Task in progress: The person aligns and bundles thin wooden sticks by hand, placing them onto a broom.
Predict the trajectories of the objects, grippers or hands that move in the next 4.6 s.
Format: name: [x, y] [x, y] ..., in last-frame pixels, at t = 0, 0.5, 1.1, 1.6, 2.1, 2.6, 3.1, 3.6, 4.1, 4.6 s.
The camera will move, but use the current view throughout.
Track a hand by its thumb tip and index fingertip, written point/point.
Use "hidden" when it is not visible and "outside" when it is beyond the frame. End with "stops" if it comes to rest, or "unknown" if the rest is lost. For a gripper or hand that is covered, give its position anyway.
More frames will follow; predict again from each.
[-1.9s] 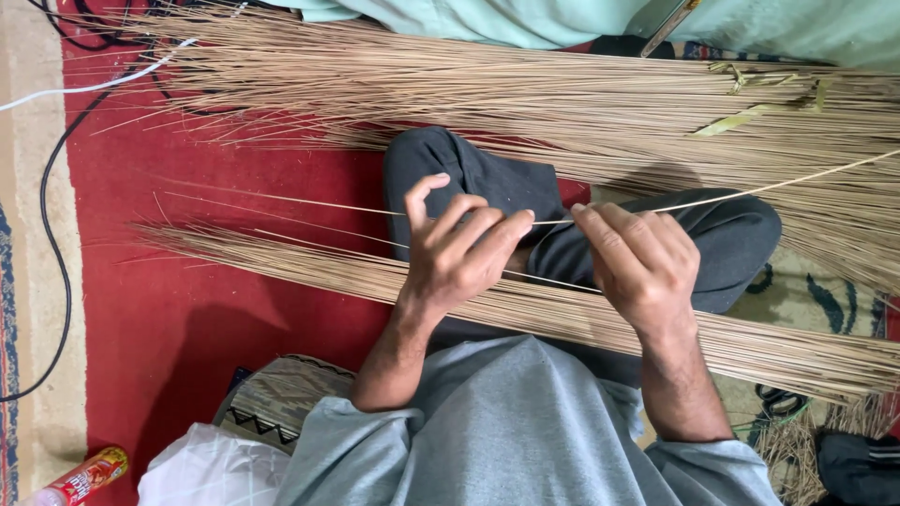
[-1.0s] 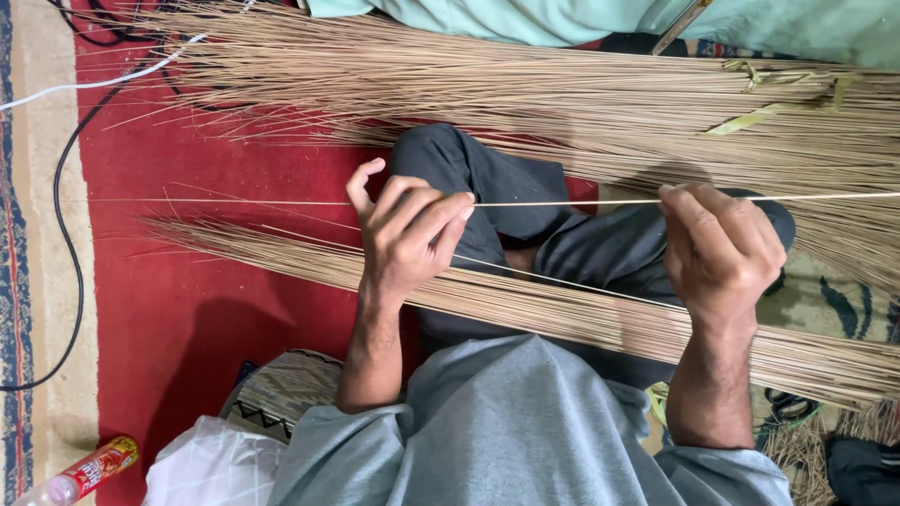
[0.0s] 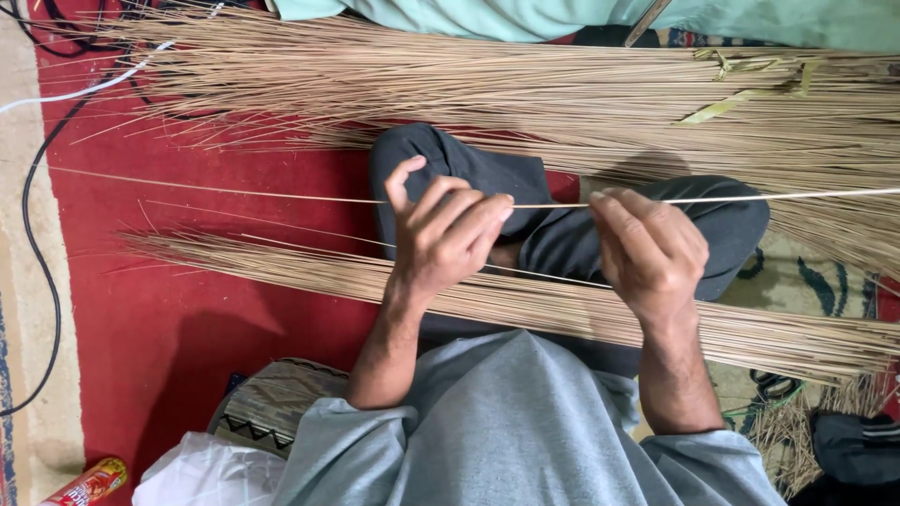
single thin wooden stick: [485, 205] [428, 210] [301, 220] [329, 200] [368, 196] [454, 195] [488, 200] [503, 195] [524, 191] [520, 197]
left hand: [501, 203]/[508, 201] [525, 210]/[532, 203] [516, 210]/[528, 206] [464, 210]/[463, 197] [488, 201]/[488, 197] [498, 197]/[498, 196] [508, 201]/[507, 201] [478, 189]/[478, 189] [451, 187]/[458, 181] [465, 192]/[471, 186]
right hand: [607, 201]/[601, 201] [583, 208]/[573, 206] [582, 212]/[571, 210] [640, 211]/[636, 208] [637, 206]/[627, 205] [621, 209]/[621, 207] [613, 210]/[609, 209] [647, 204]/[647, 204] [667, 201]/[658, 201] [626, 206]/[619, 203]

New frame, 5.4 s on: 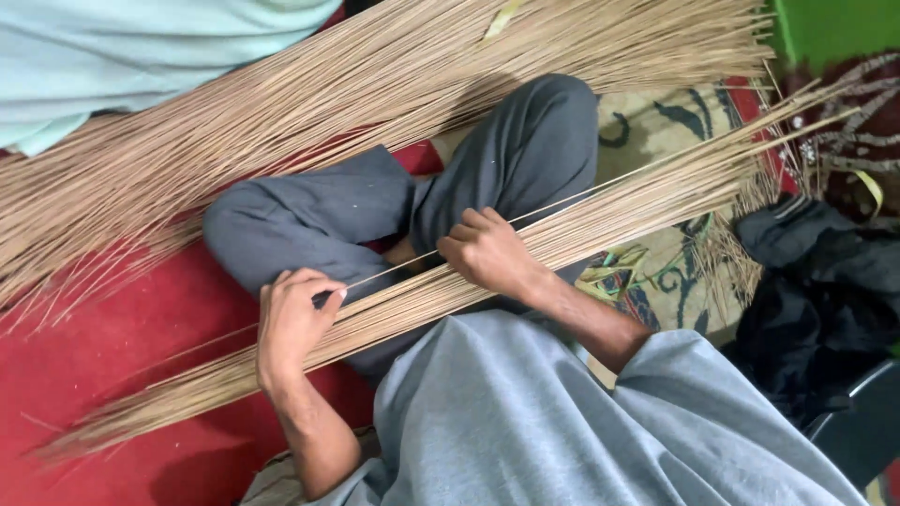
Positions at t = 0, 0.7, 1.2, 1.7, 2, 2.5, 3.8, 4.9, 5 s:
small bundle of thin wooden sticks: [457, 284] [488, 269] [496, 275] [496, 244] [474, 235] [481, 232] [309, 307] [227, 324] [212, 327]
left hand: [341, 297]/[344, 290] [382, 286]/[385, 283] [434, 303]/[422, 256] [418, 277]/[416, 244] [382, 275]/[376, 259] [417, 260]/[408, 249] [372, 258]/[366, 239] [365, 239]/[360, 220] [351, 242]/[348, 223]
right hand: [442, 247]/[448, 248] [446, 310]/[427, 267] [439, 300]/[455, 283] [430, 273]/[442, 263] [448, 237]/[445, 225] [446, 223]/[445, 217] [450, 204]/[465, 178] [435, 212]/[425, 165] [455, 196]/[450, 143]

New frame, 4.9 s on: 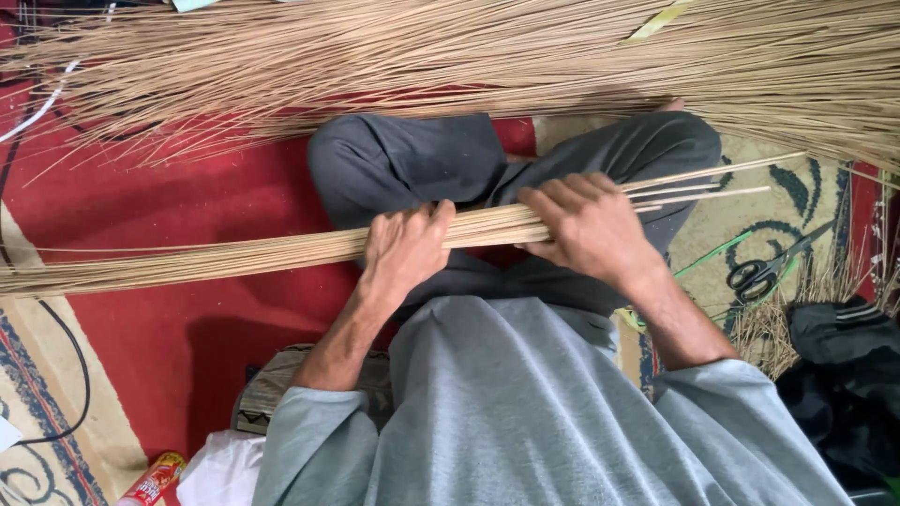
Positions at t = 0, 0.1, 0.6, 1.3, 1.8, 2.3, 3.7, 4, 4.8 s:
small bundle of thin wooden sticks: [288, 253] [275, 252] [270, 246] [282, 244] [301, 245] [271, 223] [366, 235] [401, 224] [497, 230]
left hand: [439, 233]/[441, 214] [426, 232]/[430, 213] [410, 219]/[414, 207] [410, 218]/[417, 203] [427, 219]/[430, 215] [439, 213]/[440, 218] [497, 231]/[499, 211] [460, 220]/[456, 209] [457, 230]/[453, 221]
right hand: [518, 244]/[527, 196] [544, 238]/[561, 185] [590, 231]/[605, 152] [793, 143]/[755, 83] [714, 141]/[619, 112] [664, 161]/[576, 147] [604, 212]/[611, 222] [632, 200]/[643, 208] [634, 215]/[638, 206]

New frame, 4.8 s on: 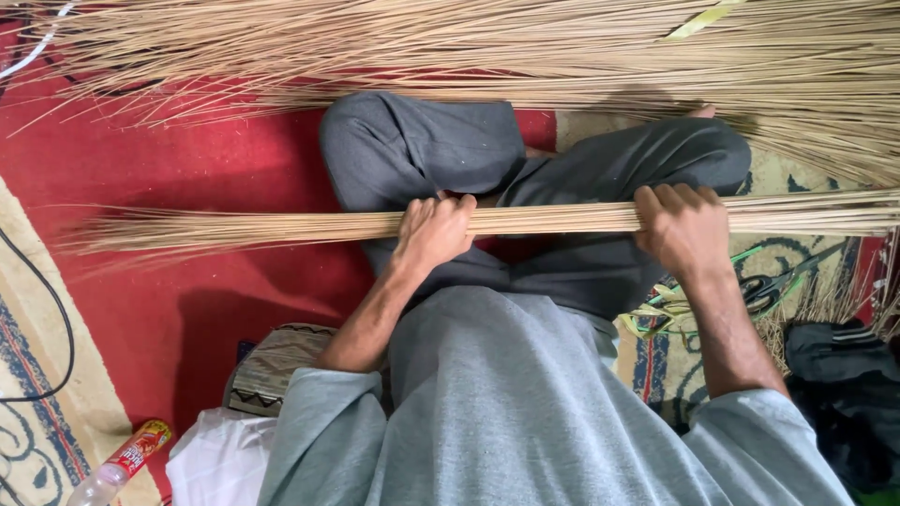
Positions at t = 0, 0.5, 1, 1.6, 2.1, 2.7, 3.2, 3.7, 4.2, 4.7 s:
small bundle of thin wooden sticks: [499, 221] [513, 233] [507, 241] [505, 243] [505, 248] [496, 250] stops
single thin wooden stick: hidden hidden hidden hidden hidden hidden hidden [497, 99] [453, 155] [419, 193]
left hand: [465, 221]/[461, 211] [485, 244]/[484, 224] [480, 253]/[488, 217] [489, 274]/[501, 210] [500, 270]/[503, 209] [484, 68]/[488, 58] [453, 66]/[441, 25] [347, 107]/[339, 91] [298, 173]/[295, 162] [407, 194]/[422, 185]
right hand: [645, 218]/[651, 208] [550, 223]/[548, 216] [551, 253]/[534, 210] [533, 267]/[512, 203] [519, 288]/[508, 201] [585, 50]/[578, 33] [603, 20]/[598, 15] [697, 55]/[680, 45] [531, 143]/[523, 137] [465, 185]/[455, 182]

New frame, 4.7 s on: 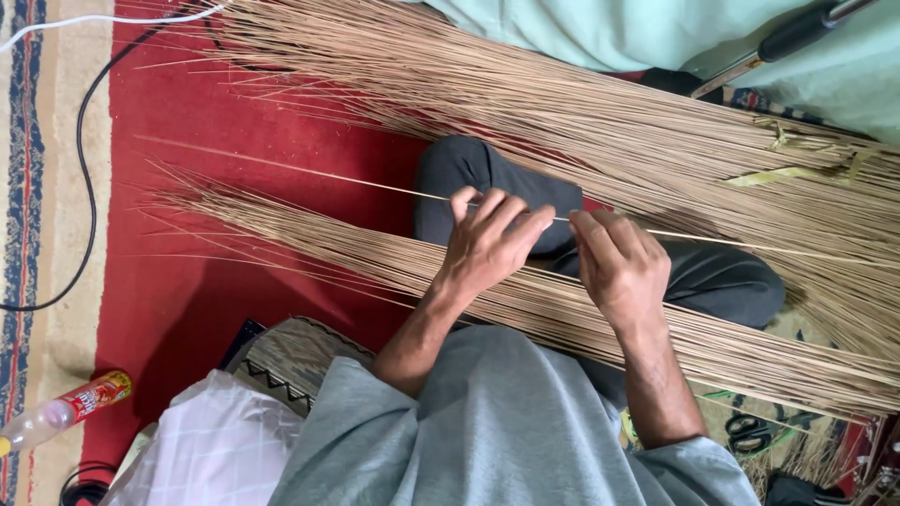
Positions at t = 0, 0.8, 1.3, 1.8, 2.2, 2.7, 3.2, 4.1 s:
single thin wooden stick: [541, 216] [531, 224] [501, 228] [473, 235] [482, 233] [412, 236] [339, 254] [423, 249]
left hand: [534, 214]/[550, 210] [498, 224]/[505, 215] [539, 236]/[546, 231] [562, 253]/[566, 245] [531, 247]/[530, 237] [503, 252]/[506, 245] [510, 267]/[510, 267] [495, 268]/[494, 260]
right hand: [582, 223]/[575, 218] [640, 236]/[630, 230] [596, 246]/[592, 241] [594, 254]/[589, 250] [627, 256]/[623, 253] [632, 264]/[626, 259] [592, 274]/[584, 268] [626, 285]/[627, 279]

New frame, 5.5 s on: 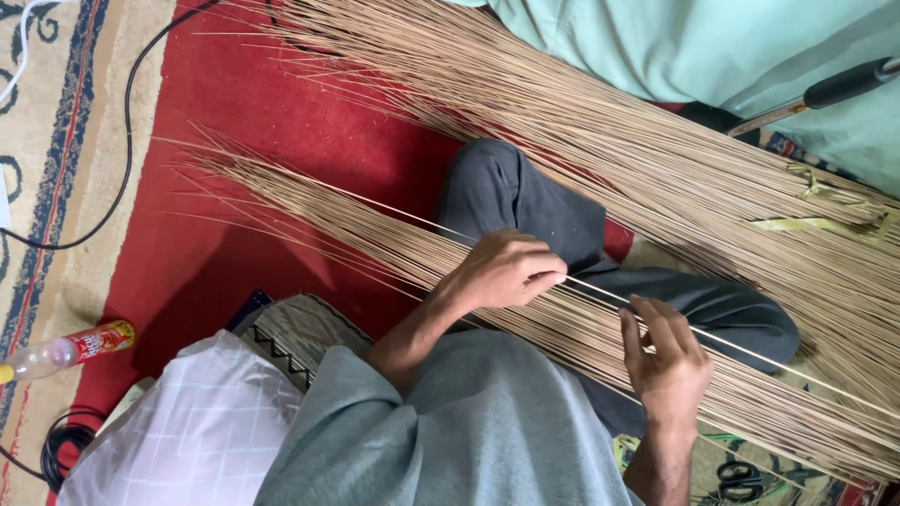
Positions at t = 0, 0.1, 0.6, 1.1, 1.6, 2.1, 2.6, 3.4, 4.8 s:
single thin wooden stick: [527, 261] [530, 266] [523, 263] [529, 261] [554, 274] [557, 281] hidden hidden hidden
left hand: [557, 269]/[556, 273] [564, 277]/[563, 281] [555, 272]/[552, 277] [538, 264]/[535, 267] [530, 265]/[530, 266] [532, 282]/[536, 274] [580, 167]/[585, 165] [560, 144]/[572, 135] [571, 244]/[591, 240]
right hand: [631, 310]/[637, 302] [623, 307]/[628, 301] [621, 308]/[628, 301] [633, 313]/[634, 306] [626, 314]/[631, 311] [599, 318]/[605, 311] [668, 202]/[665, 191] [670, 184]/[675, 167] [638, 269]/[642, 263]

